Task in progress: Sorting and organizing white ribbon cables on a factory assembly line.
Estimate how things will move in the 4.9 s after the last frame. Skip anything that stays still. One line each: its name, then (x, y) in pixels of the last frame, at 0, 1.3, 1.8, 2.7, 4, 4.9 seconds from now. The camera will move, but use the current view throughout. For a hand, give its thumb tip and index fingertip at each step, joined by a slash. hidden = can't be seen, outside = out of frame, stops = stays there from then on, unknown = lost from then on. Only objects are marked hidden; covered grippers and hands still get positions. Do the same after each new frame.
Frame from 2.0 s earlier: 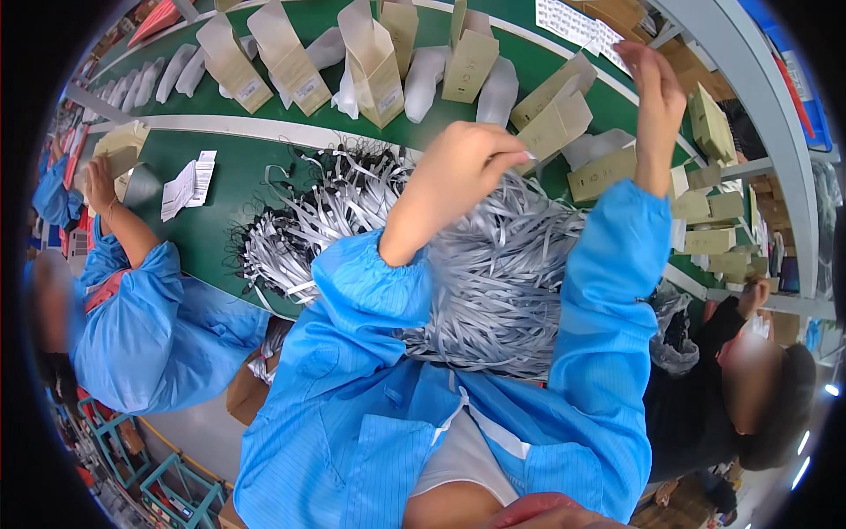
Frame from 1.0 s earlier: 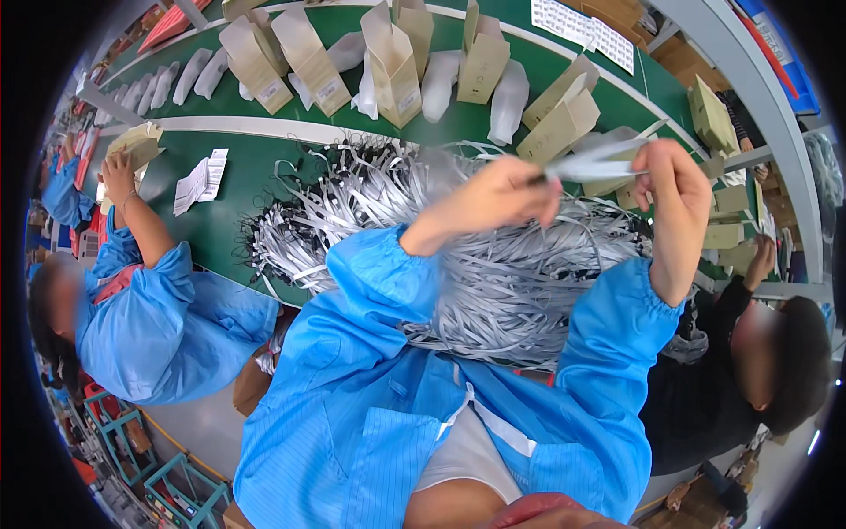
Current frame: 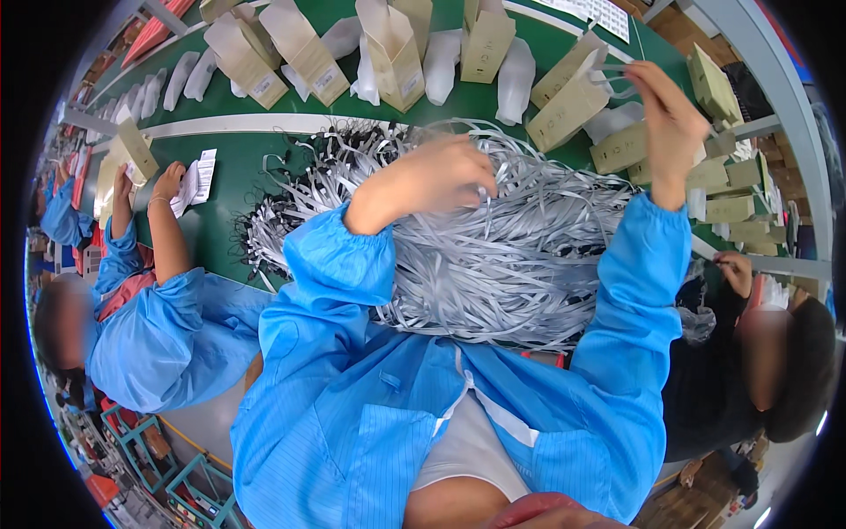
silver-white ribbon lanyard: hidden (531, 81) (532, 104) (554, 10) hidden hidden
silver-white ribbon lanyard: hidden hidden hidden hidden (523, 149) (512, 113)
left hand: (492, 195)/(508, 177) (480, 60)/(527, 81) (487, 36)/(534, 62) (502, 139)/(500, 139) (503, 150)/(513, 145) (558, 192)/(559, 65)
right hand: (636, 76)/(636, 67) (577, 113)/(566, 112) (528, 109)/(520, 80) outside (593, 25)/(596, 27) (518, 111)/(521, 110)

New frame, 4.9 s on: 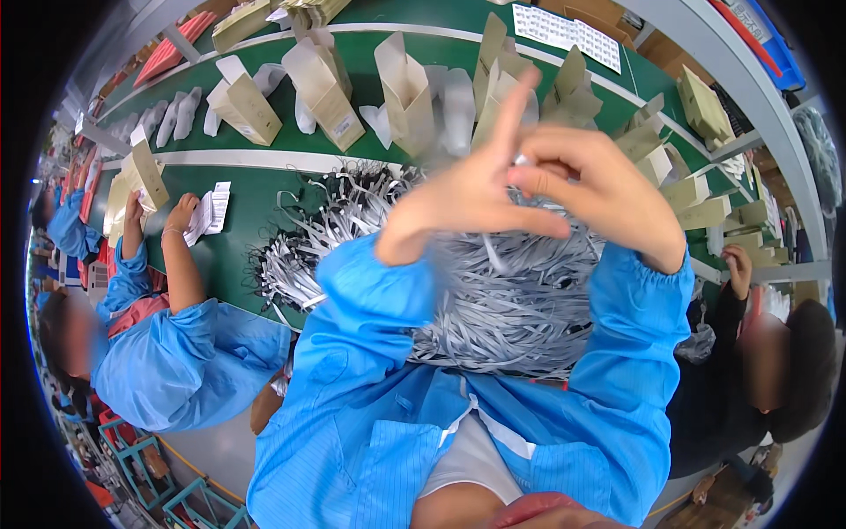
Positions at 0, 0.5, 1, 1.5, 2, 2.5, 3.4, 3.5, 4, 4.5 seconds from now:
silver-white ribbon lanyard: (518, 165) (494, 127) (558, 111) hidden hidden hidden hidden hidden hidden hidden
silver-white ribbon lanyard: hidden hidden hidden hidden (485, 156) (524, 188) (526, 186) (527, 141) (595, 131) (561, 181)
left hand: (558, 235)/(561, 118) (440, 95)/(508, 87) (497, 98)/(516, 106) (473, 171)/(477, 171) (466, 165)/(474, 156) (479, 172)/(490, 139) (538, 169)/(536, 169) (510, 145)/(509, 146) (534, 149)/(535, 152) (564, 189)/(558, 196)
right hand: (523, 165)/(527, 162) (543, 176)/(542, 154) (595, 86)/(583, 77) (556, 52)/(553, 41) (493, 165)/(487, 135) (574, 162)/(570, 191) (498, 198)/(500, 179) (511, 189)/(515, 185) (604, 133)/(595, 152) (579, 159)/(586, 167)

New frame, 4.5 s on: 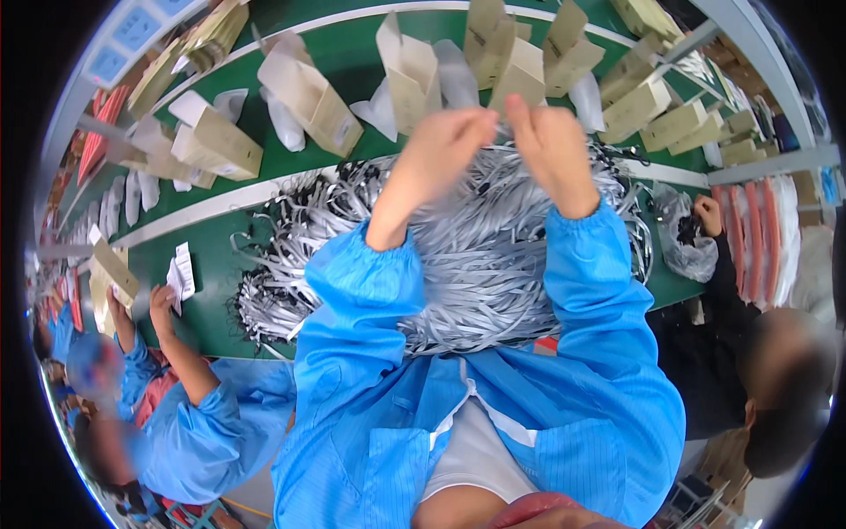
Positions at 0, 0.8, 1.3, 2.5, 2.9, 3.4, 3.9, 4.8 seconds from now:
silver-white ribbon lanyard: (502, 128) (586, 39) hidden hidden hidden hidden hidden hidden
silver-white ribbon lanyard: hidden hidden hidden hidden (572, 158) (483, 115) (565, 81) hidden
left hand: (507, 137)/(504, 146) (498, 169)/(484, 171) (454, 153)/(441, 153) (529, 185)/(522, 130) (477, 155)/(497, 185) (427, 95)/(447, 122) (514, 186)/(509, 178) (428, 158)/(408, 155)
right hand: (515, 99)/(527, 105) (611, 23)/(596, 21) (560, 45)/(571, 52) (537, 190)/(546, 188) (725, 173)/(716, 137) (498, 153)/(492, 161) (642, 16)/(628, 31) (477, 107)/(477, 104)

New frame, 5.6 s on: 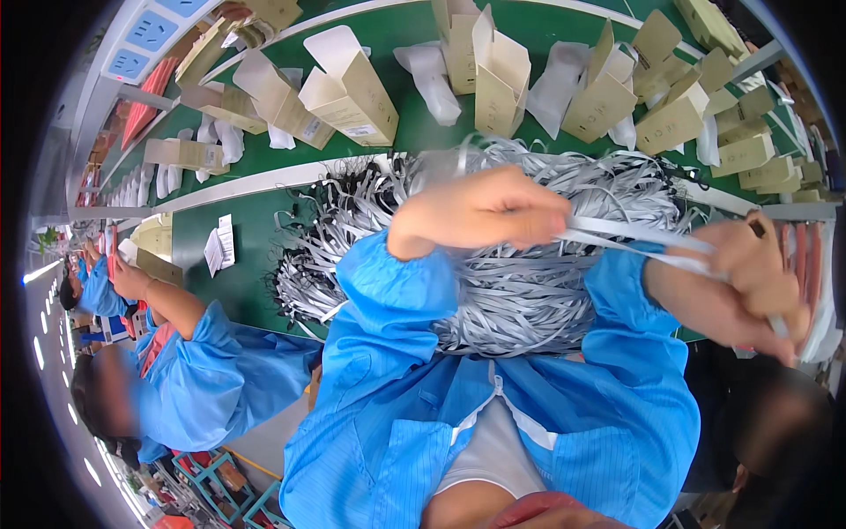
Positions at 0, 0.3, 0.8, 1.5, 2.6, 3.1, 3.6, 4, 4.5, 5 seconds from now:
silver-white ribbon lanyard: (634, 241) (506, 109) (516, 89) outside hidden hidden hidden hidden hidden hidden
silver-white ribbon lanyard: hidden hidden hidden hidden (533, 114) (472, 98) (606, 165) (523, 125) (571, 98) (678, 53)
left hand: (546, 242)/(545, 238) (474, 114)/(502, 155) (470, 88)/(486, 95) (474, 132)/(466, 128) (501, 121)/(508, 109) (360, 104)/(374, 94) (571, 166)/(581, 158) (551, 133)/(534, 160) (571, 134)/(566, 132) (520, 190)/(519, 176)
right hand: (759, 346)/(765, 302) (521, 186)/(530, 105) (550, 86)/(522, 108) outside (548, 130)/(489, 16) (588, 120)/(584, 167) (724, 88)/(689, 86) (587, 57)/(573, 82) (599, 51)/(566, 81) (740, 36)/(709, 32)

